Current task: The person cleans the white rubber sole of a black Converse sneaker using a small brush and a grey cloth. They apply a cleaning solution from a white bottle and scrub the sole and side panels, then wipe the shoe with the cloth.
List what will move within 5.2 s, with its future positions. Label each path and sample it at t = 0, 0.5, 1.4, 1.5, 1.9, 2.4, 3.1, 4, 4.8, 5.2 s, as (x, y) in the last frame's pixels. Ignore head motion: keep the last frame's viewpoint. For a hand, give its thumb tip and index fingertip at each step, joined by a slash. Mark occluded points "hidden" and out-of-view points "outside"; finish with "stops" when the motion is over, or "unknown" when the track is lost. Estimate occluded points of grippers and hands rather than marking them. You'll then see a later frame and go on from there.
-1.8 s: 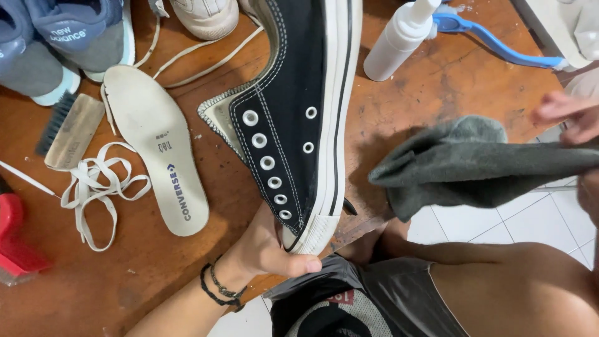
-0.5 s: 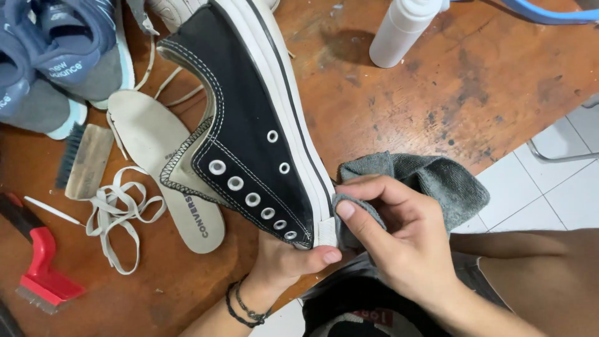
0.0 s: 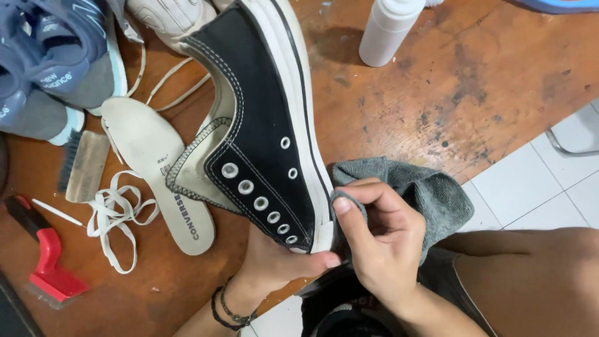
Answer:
black Converse sneaker: (267, 126) (293, 127) (300, 127) (280, 123) (264, 119) (263, 115) (231, 119) (225, 118) (223, 123) (228, 127)
grey cloth: (412, 195) (413, 192) (412, 205) (369, 194) (489, 88) (479, 84) stops
white pump bottle: (388, 26) (388, 26) (388, 26) (388, 26) (388, 26) (388, 26) (392, 117) (334, 179) (366, 76) (344, 20)
left hand: (336, 256)/(319, 196) (343, 253)/(325, 197) (333, 262)/(322, 193) (317, 263)/(313, 190) (308, 272)/(299, 197) (295, 265)/(303, 204) (283, 249)/(288, 182) (275, 246)/(281, 166) (273, 246)/(297, 186) (281, 256)/(302, 189)
right hand: (341, 203)/(339, 202) (352, 205)/(350, 202) (366, 152)/(365, 152) (403, 129)/(404, 128) (586, 48)/(565, 65) (362, 56)/outside (421, 101)/(427, 25) (312, 205)/(295, 170) (327, 91)/(342, 30) (320, 28)/outside

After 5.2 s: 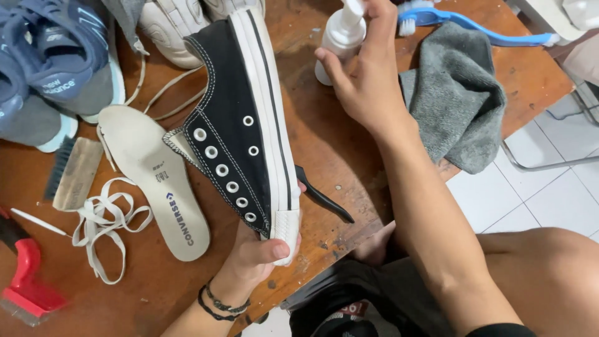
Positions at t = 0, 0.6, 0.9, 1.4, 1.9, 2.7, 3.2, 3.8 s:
black Converse sneaker: (241, 129) (242, 128) (241, 129) (264, 130) (263, 131) (267, 126) (271, 124) (294, 142)
grey cloth: (454, 96) (454, 96) (452, 100) (369, 164) (366, 164) (374, 170) (376, 169) (384, 171)
left hand: (291, 246)/(305, 189) (294, 245)/(301, 186) (293, 247)/(306, 192) (322, 250)/(310, 198) (332, 250)/(314, 199) (334, 249)/(316, 203) (335, 245)/(316, 200) (343, 256)/(324, 201)
right hand: (322, 48)/(353, 9) (404, 184)/(397, 155) (428, 168)/(410, 162) (352, 198)/(354, 199) (341, 192)/(351, 201) (342, 212)/(358, 221) (341, 208)/(355, 217) (352, 203)/(367, 215)

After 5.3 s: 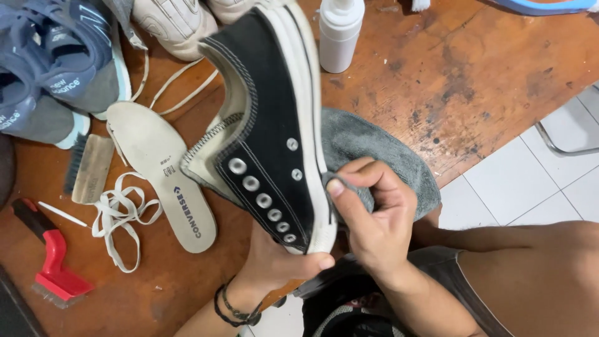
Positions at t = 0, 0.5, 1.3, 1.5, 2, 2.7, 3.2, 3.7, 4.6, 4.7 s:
black Converse sneaker: (270, 129) (281, 129) (274, 132) (264, 128) (258, 127) (266, 123) (289, 126) (277, 122) (265, 121) (266, 124)
left hand: (331, 255)/(311, 193) (316, 264)/(328, 207) (331, 247)/(317, 205) (336, 247)/(328, 227) (330, 247)/(314, 215) (328, 244)/(319, 204) (328, 253)/(322, 199) (325, 250)/(316, 207) (317, 254)/(321, 205) (318, 254)/(314, 197)
right hand: (335, 185)/(347, 193) (353, 181)/(353, 180) (341, 211)/(346, 208) (339, 205)/(349, 205) (336, 205)/(348, 211) (332, 201)/(344, 205) (335, 216)/(349, 216) (333, 214)/(352, 215) (343, 213)/(347, 208) (335, 216)/(342, 212)

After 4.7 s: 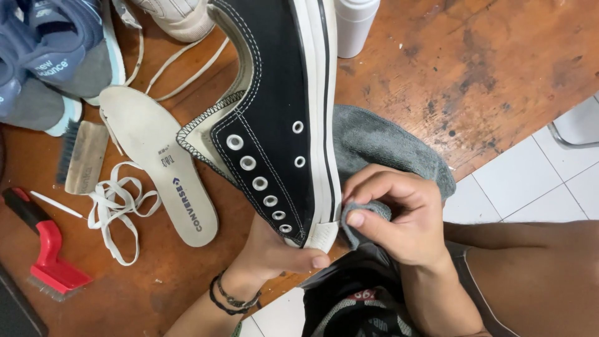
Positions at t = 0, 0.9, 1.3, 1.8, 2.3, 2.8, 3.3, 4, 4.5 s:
black Converse sneaker: (274, 112) (284, 125) (313, 127) (295, 120) (299, 127) (291, 122) (275, 113) (325, 114) (331, 118)
grey cloth: (387, 152) (394, 162) (411, 159) (403, 164) (404, 160) (403, 154) (387, 159) (384, 168) (382, 176)
left hand: (329, 255)/(325, 193) (341, 257)/(328, 200) (350, 263)/(334, 186) (347, 259)/(334, 196) (350, 260)/(333, 186) (347, 259)/(328, 183) (314, 260)/(325, 201) (284, 258)/(290, 168) (284, 253)/(289, 170)
right hand: (348, 214)/(355, 210) (356, 210)/(372, 220) (368, 191)/(384, 205) (364, 211)/(377, 223) (361, 203)/(378, 214) (356, 182)/(367, 192) (366, 204)/(368, 200) (365, 209)/(371, 201) (355, 223)/(366, 212)

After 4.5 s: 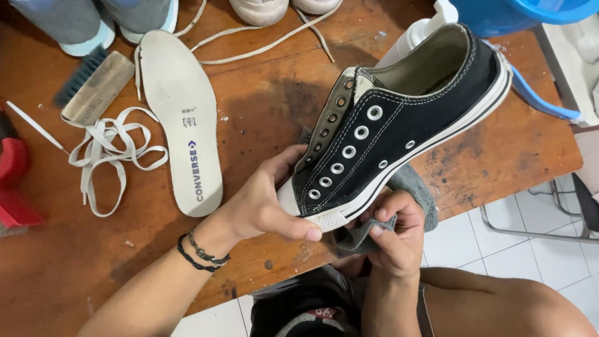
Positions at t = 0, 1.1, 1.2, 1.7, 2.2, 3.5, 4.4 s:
black Converse sneaker: (393, 126) (395, 123) (395, 122) (381, 116) (356, 113) (359, 123) (360, 129)
grey cloth: (407, 190) (411, 190) (411, 189) (415, 185) (426, 177) (427, 182) (420, 184)
left hand: (315, 233)/(330, 162) (322, 232)/(332, 160) (323, 231)/(332, 158) (345, 238)/(337, 158) (356, 234)/(345, 171) (371, 239)/(347, 168) (363, 238)/(336, 166)
right hand: (373, 225)/(383, 219) (370, 218)/(376, 213) (370, 218)/(376, 213) (376, 216)/(380, 211) (378, 212)/(386, 208) (389, 201)/(396, 207) (383, 200)/(394, 206)

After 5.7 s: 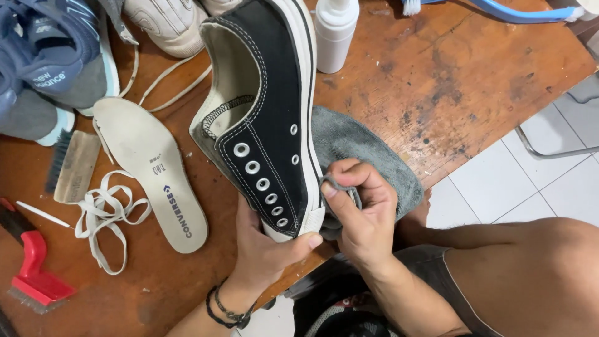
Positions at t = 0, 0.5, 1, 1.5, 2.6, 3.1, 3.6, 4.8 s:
black Converse sneaker: (265, 117) (248, 110) (273, 118) (261, 109) (262, 115) (268, 116) (271, 116) (263, 117)
left hand: (316, 232)/(280, 172) (311, 225)/(282, 169) (322, 229)/(285, 169) (314, 230)/(278, 168) (321, 233)/(300, 177) (322, 233)/(301, 181) (328, 233)/(295, 173) (327, 228)/(297, 173)
right hand: (325, 187)/(338, 190) (317, 179)/(319, 173) (330, 195)/(336, 195) (347, 194)/(335, 187) (329, 197)/(331, 184) (334, 198)/(336, 197) (340, 191)/(341, 186) (333, 182)/(336, 182)

